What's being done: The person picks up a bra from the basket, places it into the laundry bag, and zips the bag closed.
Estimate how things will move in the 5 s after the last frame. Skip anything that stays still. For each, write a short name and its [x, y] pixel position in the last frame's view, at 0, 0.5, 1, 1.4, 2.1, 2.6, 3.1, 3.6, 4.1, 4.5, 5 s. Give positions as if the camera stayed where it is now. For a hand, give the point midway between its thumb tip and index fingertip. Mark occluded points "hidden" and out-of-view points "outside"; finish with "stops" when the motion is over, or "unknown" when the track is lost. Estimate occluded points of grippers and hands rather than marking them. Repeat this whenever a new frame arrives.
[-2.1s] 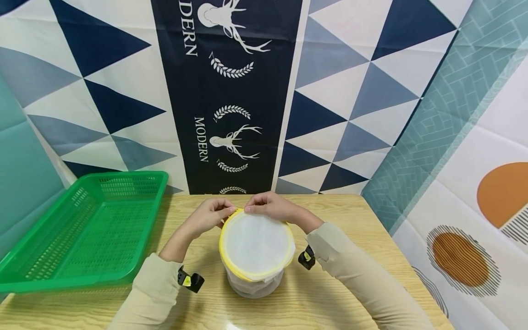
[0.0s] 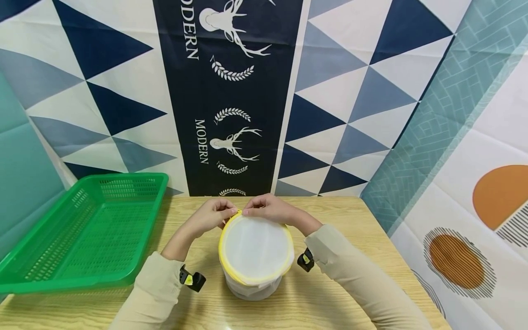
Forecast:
white mesh laundry bag with yellow zipper: [256, 255] [255, 253] [254, 252] [253, 251] [249, 248] [246, 247] [247, 248] stops
right hand: [253, 214] [258, 211] [258, 211] [258, 210] [259, 206] [259, 205] [260, 207] [262, 207] [264, 207] [260, 207] [258, 209]

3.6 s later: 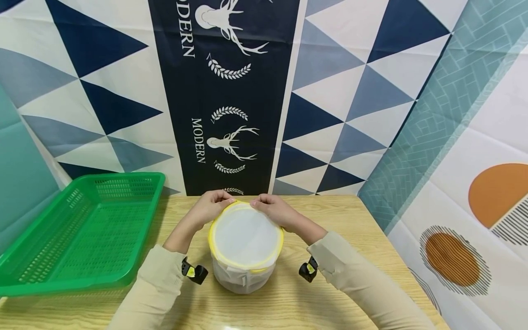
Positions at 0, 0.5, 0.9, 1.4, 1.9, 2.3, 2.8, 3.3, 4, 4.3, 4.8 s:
right hand: [260, 206] [262, 207] [257, 206] [256, 208] [258, 209] [251, 212] stops

